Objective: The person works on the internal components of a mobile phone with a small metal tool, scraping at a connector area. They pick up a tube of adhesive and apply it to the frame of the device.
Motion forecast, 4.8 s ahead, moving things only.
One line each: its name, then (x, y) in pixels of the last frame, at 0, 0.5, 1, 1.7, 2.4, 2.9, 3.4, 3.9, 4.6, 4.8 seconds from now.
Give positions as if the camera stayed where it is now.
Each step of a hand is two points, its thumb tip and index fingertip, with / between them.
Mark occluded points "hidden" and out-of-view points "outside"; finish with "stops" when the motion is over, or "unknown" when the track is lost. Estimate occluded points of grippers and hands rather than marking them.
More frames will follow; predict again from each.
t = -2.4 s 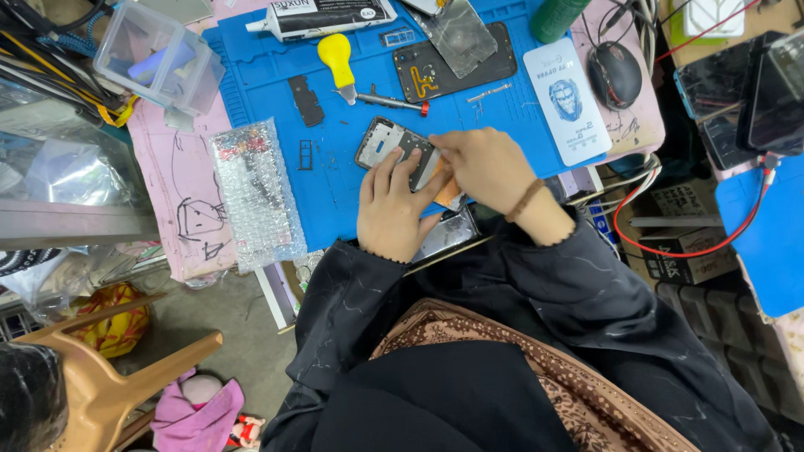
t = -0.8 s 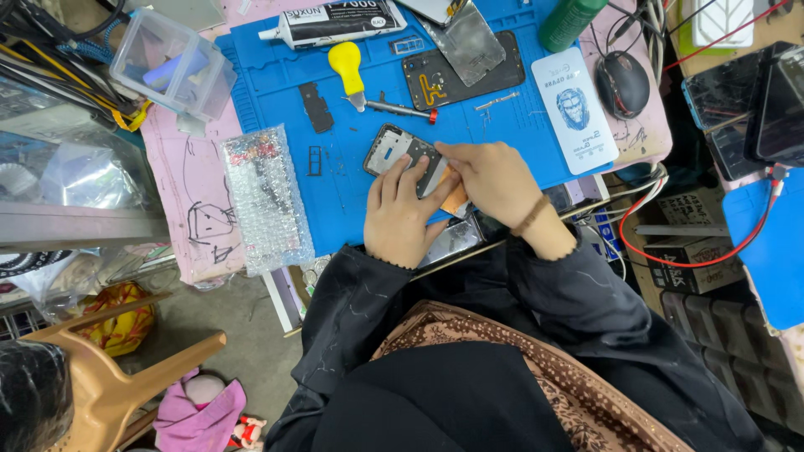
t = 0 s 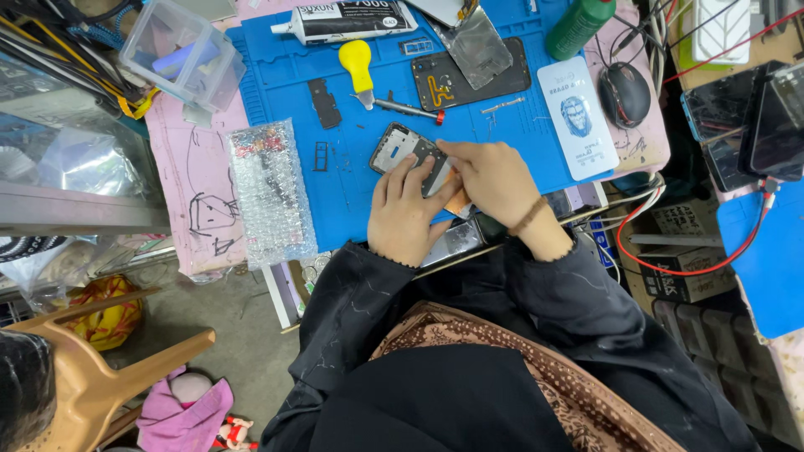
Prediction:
right hand: (454, 158)/(439, 142) (448, 153)/(433, 140) (438, 155)/(421, 131) (435, 161)/(422, 132) (434, 144)/(423, 133) (441, 148)/(428, 136) (444, 153)/(431, 138) (441, 147)/(432, 137) (440, 156)/(427, 138) (443, 155)/(432, 138)

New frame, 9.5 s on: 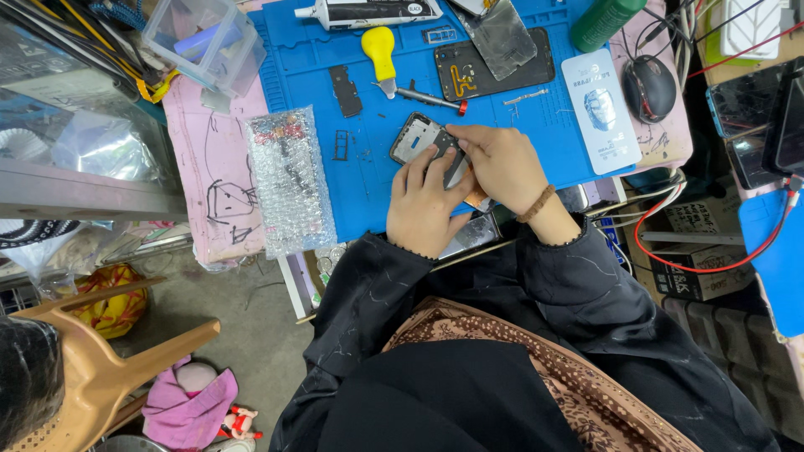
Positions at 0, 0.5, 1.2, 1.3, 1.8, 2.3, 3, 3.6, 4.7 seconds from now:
small metal scraping tool: hidden hidden hidden hidden hidden hidden hidden (432, 121) (519, 169)
left hand: (463, 216)/(474, 170) (464, 215)/(470, 179) (465, 217)/(473, 182) (464, 216)/(472, 183) (464, 217)/(473, 183) (464, 218)/(472, 181) (460, 216)/(476, 175) (468, 222)/(477, 177) (418, 167)/(414, 153)
right hand: (464, 141)/(450, 130) (451, 131)/(440, 121) (444, 127)/(436, 115) (441, 126)/(431, 114) (452, 133)/(436, 120) (435, 120)/(423, 108) (440, 128)/(416, 114) (446, 120)/(431, 104) (536, 176)/(527, 168)

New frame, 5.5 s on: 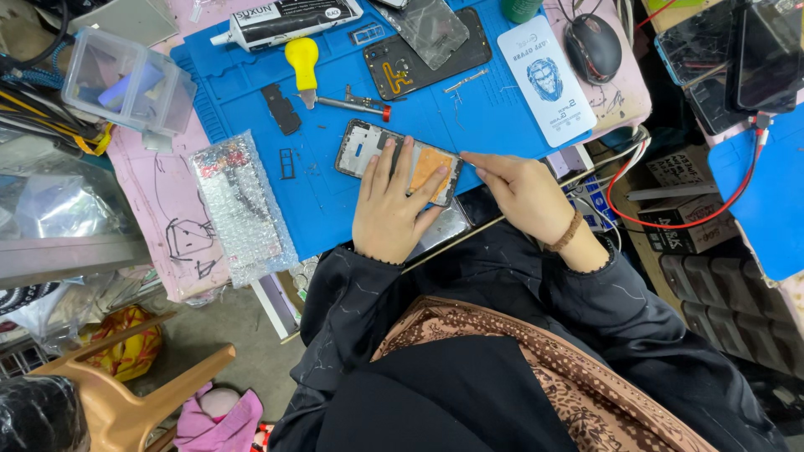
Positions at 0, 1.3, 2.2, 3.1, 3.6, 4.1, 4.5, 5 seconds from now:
right hand: (479, 170)/(463, 153) (479, 166)/(461, 155) (442, 154)/(427, 145) (454, 159)/(440, 147) (470, 165)/(456, 153) (435, 154)/(422, 141) (424, 147)/(411, 138) (423, 145)/(412, 136)

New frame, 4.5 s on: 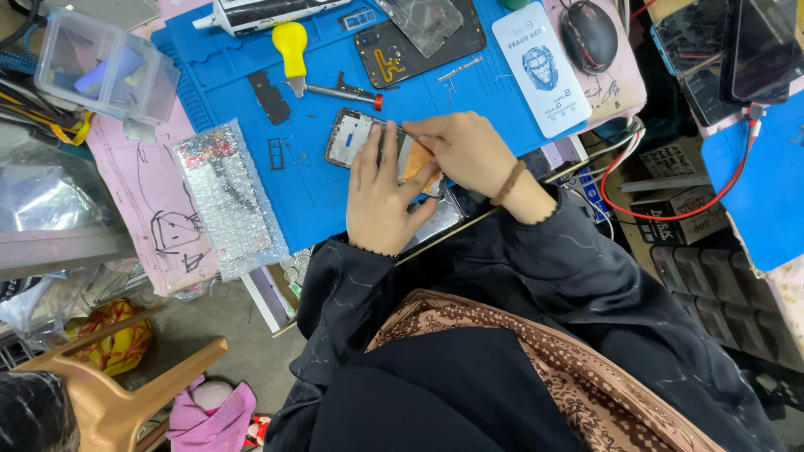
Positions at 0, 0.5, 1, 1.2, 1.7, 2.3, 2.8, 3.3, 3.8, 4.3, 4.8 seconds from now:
small metal scraping tool: hidden hidden hidden hidden hidden hidden hidden hidden (421, 110) (466, 155) (455, 149)
left hand: (432, 199)/(436, 159) (431, 199)/(433, 163) (433, 201)/(433, 164) (433, 197)/(428, 164) (432, 198)/(426, 166) (432, 203)/(429, 166) (433, 200)/(428, 166) (435, 200)/(428, 179) (431, 201)/(434, 161) (444, 199)/(440, 152) (445, 198)/(442, 152)
right hand: (423, 136)/(410, 127) (422, 134)/(411, 125) (427, 137)/(413, 127) (397, 127)/(385, 117) (402, 129)/(387, 120) (420, 139)/(404, 126) (412, 134)/(397, 123) (388, 123)/(376, 113) (436, 118)/(417, 95) (471, 164)/(463, 150) (465, 157)/(457, 145)

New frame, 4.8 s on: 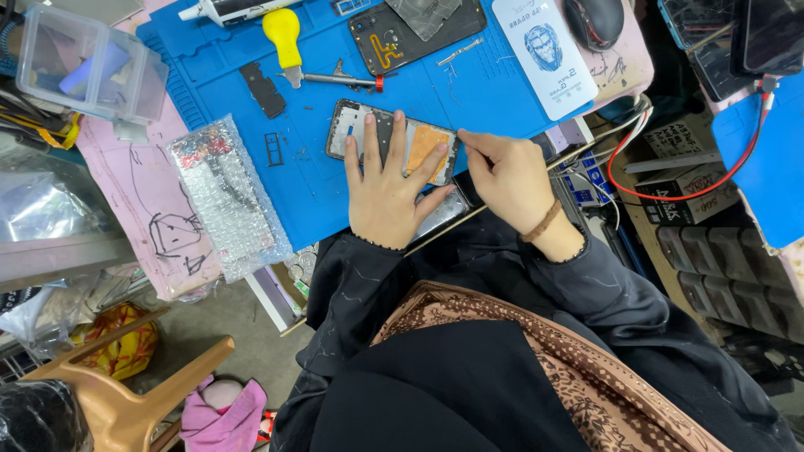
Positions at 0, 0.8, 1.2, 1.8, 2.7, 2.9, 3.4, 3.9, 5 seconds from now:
right hand: (470, 146)/(461, 134) (471, 145)/(458, 134) (452, 140)/(434, 125) (466, 142)/(444, 130) (430, 143)/(408, 119) (452, 145)/(429, 128) (428, 145)/(410, 122) (406, 142)/(385, 112) (462, 156)/(448, 134)

